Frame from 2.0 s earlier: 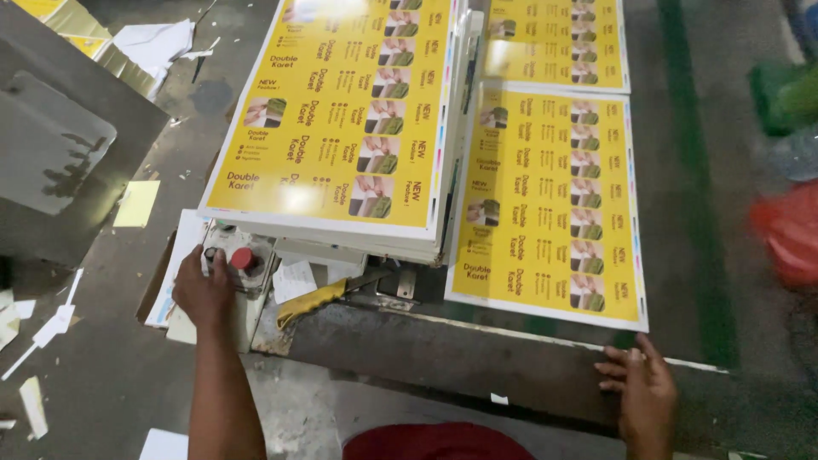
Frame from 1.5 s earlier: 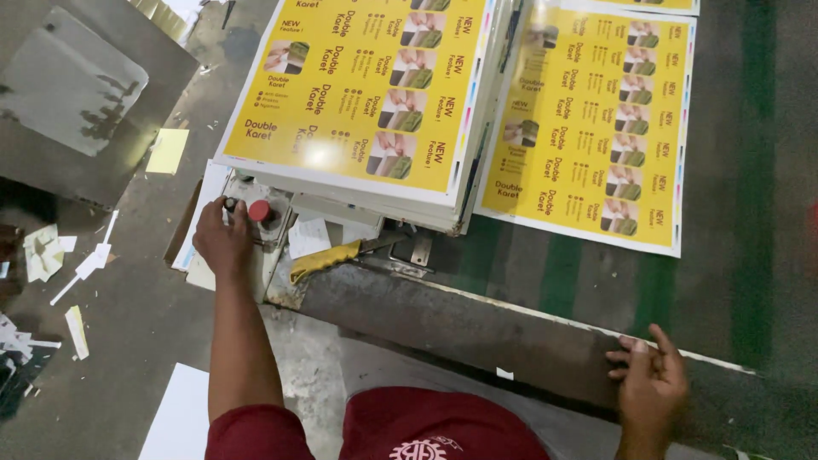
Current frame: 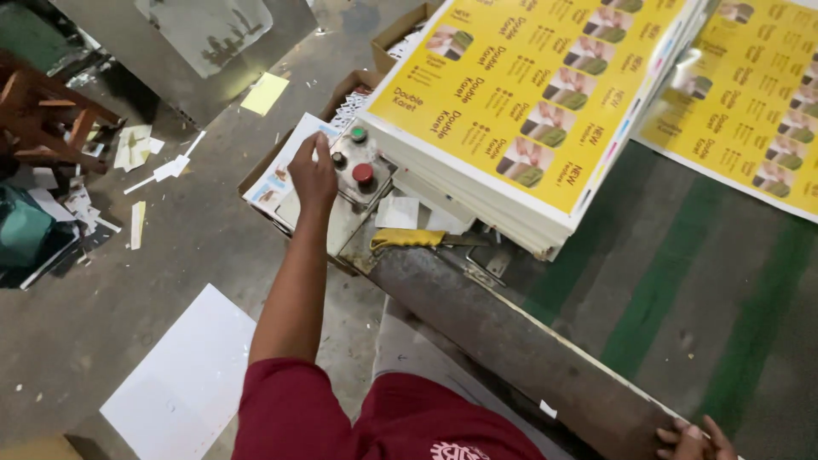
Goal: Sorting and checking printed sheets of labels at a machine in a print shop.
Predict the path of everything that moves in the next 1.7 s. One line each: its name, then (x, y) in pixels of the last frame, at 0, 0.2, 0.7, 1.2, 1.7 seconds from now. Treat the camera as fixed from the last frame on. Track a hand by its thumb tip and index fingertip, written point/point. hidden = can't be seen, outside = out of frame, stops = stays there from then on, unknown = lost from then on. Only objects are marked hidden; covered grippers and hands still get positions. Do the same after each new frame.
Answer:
thick bundle of yellow label sheets: (524, 83) (524, 83) (527, 73) (533, 62) (556, 103)
left hand: (323, 140)/(322, 137) (366, 94)/(374, 127) (379, 101)/(378, 97) (400, 66)/(389, 93) (442, 168)/(431, 197)
right hand: (699, 433)/(713, 423) (704, 415)/(672, 412) (682, 419)/(702, 402) (674, 418)/(686, 409) (572, 348)/(571, 324)

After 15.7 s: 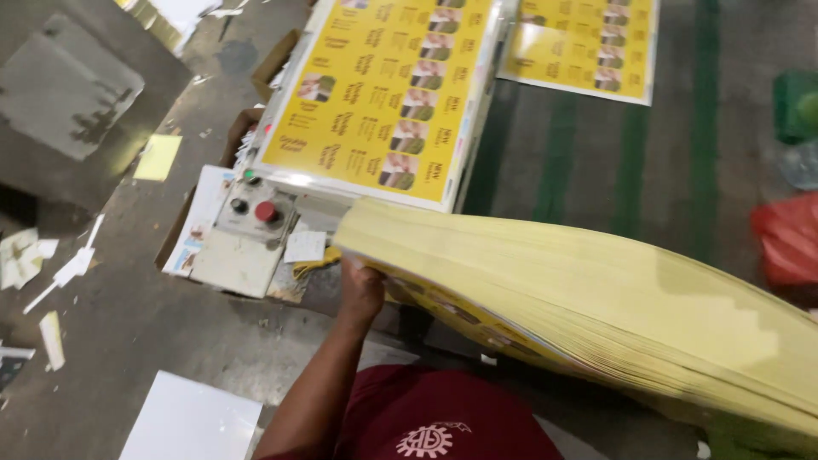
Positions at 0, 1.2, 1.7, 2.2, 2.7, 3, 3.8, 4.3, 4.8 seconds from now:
thick bundle of yellow label sheets: (588, 313) (609, 327) (358, 127) outside (414, 1) (404, 18) (417, 33) (383, 65) (383, 65)
yellow printed label sheet: hidden hidden hidden hidden hidden hidden hidden (399, 80) (406, 125)

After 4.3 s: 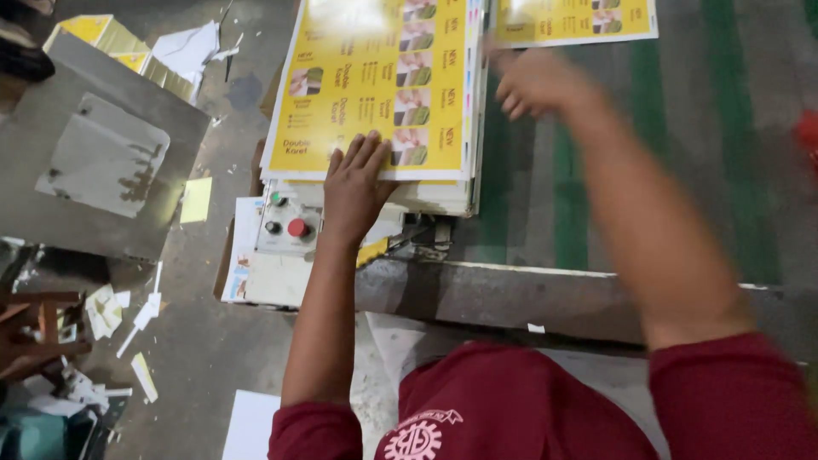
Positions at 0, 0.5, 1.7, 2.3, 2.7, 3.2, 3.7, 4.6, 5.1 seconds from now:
yellow printed label sheet: (377, 83) (390, 121) (600, 191) (575, 179) (571, 155) (545, 13) stops
yellow printed label sheet: hidden hidden hidden hidden hidden hidden (359, 68) (369, 84) (482, 150)
small black control knob: (272, 227) (272, 227) (261, 237) (260, 241) (258, 245) (258, 243) stops
left hand: (397, 182)/(385, 142) (423, 238)/(425, 222) (268, 235)/(258, 243) (264, 243)/(256, 240) (267, 242)/(251, 250) (264, 242)/(253, 247) (264, 243)/(254, 245) (384, 215)/(376, 178) (514, 303)/(522, 280)
right hand: (502, 91)/(503, 105) (499, 294)/(490, 265) (686, 325)/(685, 318) (654, 308)/(656, 301) (638, 269)/(636, 268) (637, 276)/(643, 258) (631, 283)/(638, 262) (618, 284)/(617, 271) (567, 283)/(577, 253)

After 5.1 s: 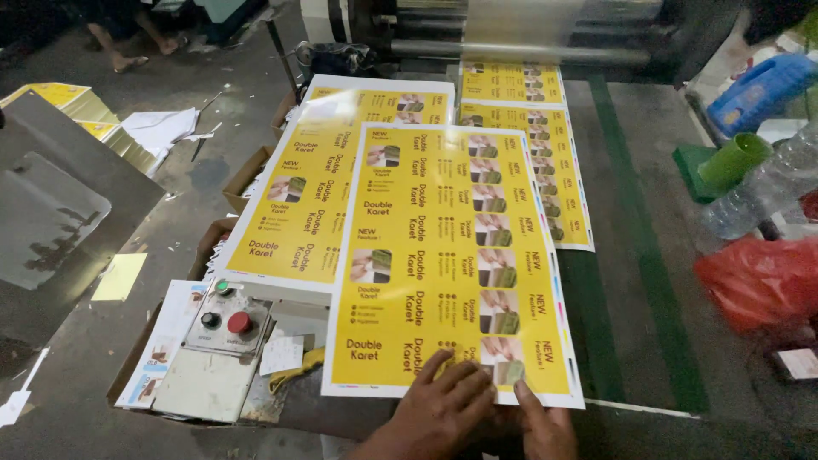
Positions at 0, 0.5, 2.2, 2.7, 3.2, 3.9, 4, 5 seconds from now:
yellow printed label sheet: (447, 256) (529, 309) (441, 247) (512, 304) (563, 344) (539, 326) (538, 322) (534, 243)
yellow printed label sheet: (320, 179) (354, 181) (351, 192) (351, 192) (351, 192) (351, 192) (351, 192) (384, 200)
left hand: (483, 413)/(491, 389) (400, 313)/(357, 261) (502, 398)/(496, 371) (221, 288)/(216, 282) (222, 305)/(206, 309) (215, 307)/(202, 311) (215, 306)/(199, 312) (374, 333)/(377, 307)
right hand: (523, 393)/(531, 364) (614, 444)/(620, 433) (518, 392)/(510, 371) unknown

